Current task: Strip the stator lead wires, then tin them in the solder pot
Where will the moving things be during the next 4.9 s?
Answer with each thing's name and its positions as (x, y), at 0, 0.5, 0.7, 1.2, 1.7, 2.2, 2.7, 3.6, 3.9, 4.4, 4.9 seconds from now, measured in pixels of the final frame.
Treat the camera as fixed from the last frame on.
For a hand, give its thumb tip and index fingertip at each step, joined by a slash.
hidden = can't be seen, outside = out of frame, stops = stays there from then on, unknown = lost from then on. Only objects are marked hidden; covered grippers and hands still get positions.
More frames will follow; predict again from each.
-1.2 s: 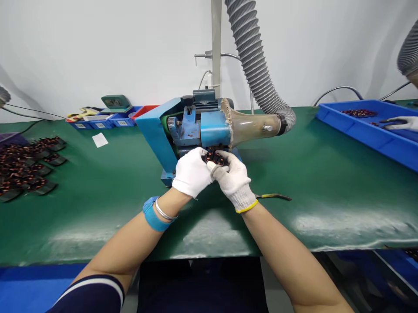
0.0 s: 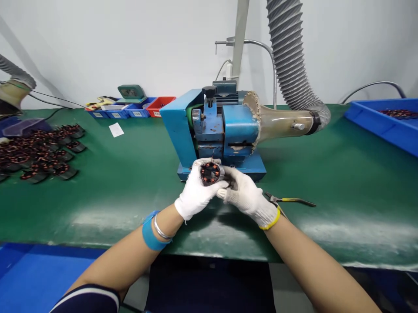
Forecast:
black stator with copper windings: (210, 173) (221, 180) (222, 181) (230, 159) (234, 157) (207, 175) (215, 178) (213, 177) (210, 175) (212, 182) (218, 179)
left hand: (226, 183)/(213, 163) (230, 188)/(218, 169) (234, 186)/(216, 169) (237, 161)/(221, 153) (244, 161)/(226, 152) (228, 186)/(215, 166) (223, 196)/(223, 163) (227, 188)/(216, 165) (221, 185)/(213, 163) (211, 195)/(218, 170) (228, 190)/(216, 163)
right hand: (213, 193)/(212, 170) (235, 166)/(229, 169) (263, 152)/(255, 157) (222, 164)/(229, 148) (227, 162)/(234, 148) (214, 206)/(223, 166) (227, 186)/(220, 173) (231, 185)/(226, 169) (235, 178)/(234, 167) (227, 188)/(223, 186) (232, 169)/(229, 171)

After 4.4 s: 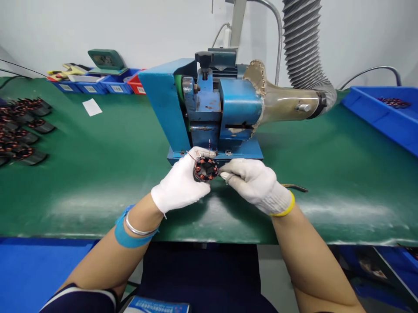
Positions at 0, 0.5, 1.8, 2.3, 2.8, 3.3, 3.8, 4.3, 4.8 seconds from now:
black stator with copper windings: (206, 169) (211, 166) (220, 141) (223, 145) (143, 196) (42, 155) stops
left hand: (205, 182)/(213, 156) (223, 177)/(210, 148) (241, 146)/(229, 134) (242, 154)/(231, 139) (151, 198)/(136, 183) (76, 166)/(25, 179) (55, 150)/(1, 162) (42, 157)/outside (28, 193)/outside
right hand: (223, 174)/(217, 173) (229, 154)/(225, 156) (244, 133)/(231, 130) (244, 142)/(234, 136) (218, 182)/(211, 172) (206, 180)/(207, 173) (193, 168)/(204, 173) (190, 173)/(202, 177) (205, 200)/(215, 187)

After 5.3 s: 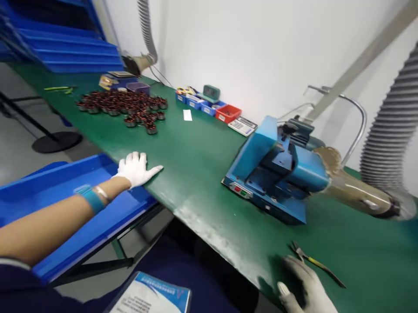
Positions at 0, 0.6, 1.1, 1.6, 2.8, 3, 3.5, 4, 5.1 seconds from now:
left hand: (163, 166)/(146, 157) (251, 214)/(233, 186) (249, 200)/(228, 181) (247, 208)/(230, 183) unknown

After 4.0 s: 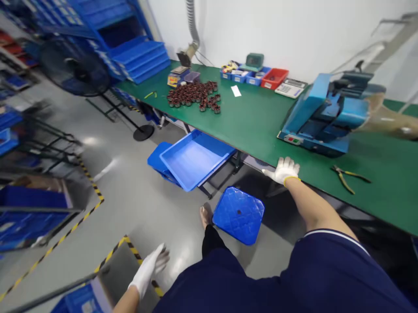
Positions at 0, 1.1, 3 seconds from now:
right hand: (265, 170)/(282, 159) (215, 149)/(219, 135) unknown

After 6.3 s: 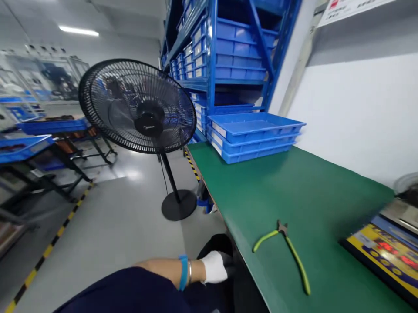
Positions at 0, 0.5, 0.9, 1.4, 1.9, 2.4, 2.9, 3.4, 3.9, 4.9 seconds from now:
small round white flux container: outside outside outside outside outside outside hidden hidden hidden (373, 290)
left hand: (237, 267)/(233, 268) (244, 242)/(253, 237) (295, 211)/(296, 214) (296, 191)/(291, 194) (301, 195)/(292, 194) (302, 195)/(290, 193) (304, 195)/(292, 194) (304, 197)/(292, 194) (328, 236)/(318, 208) (346, 309)/(359, 252)

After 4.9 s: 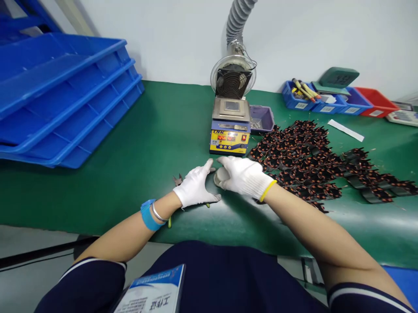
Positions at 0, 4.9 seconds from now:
large empty blue plastic tray: (404, 283) outside
right hand: (220, 179)/(220, 160) outside

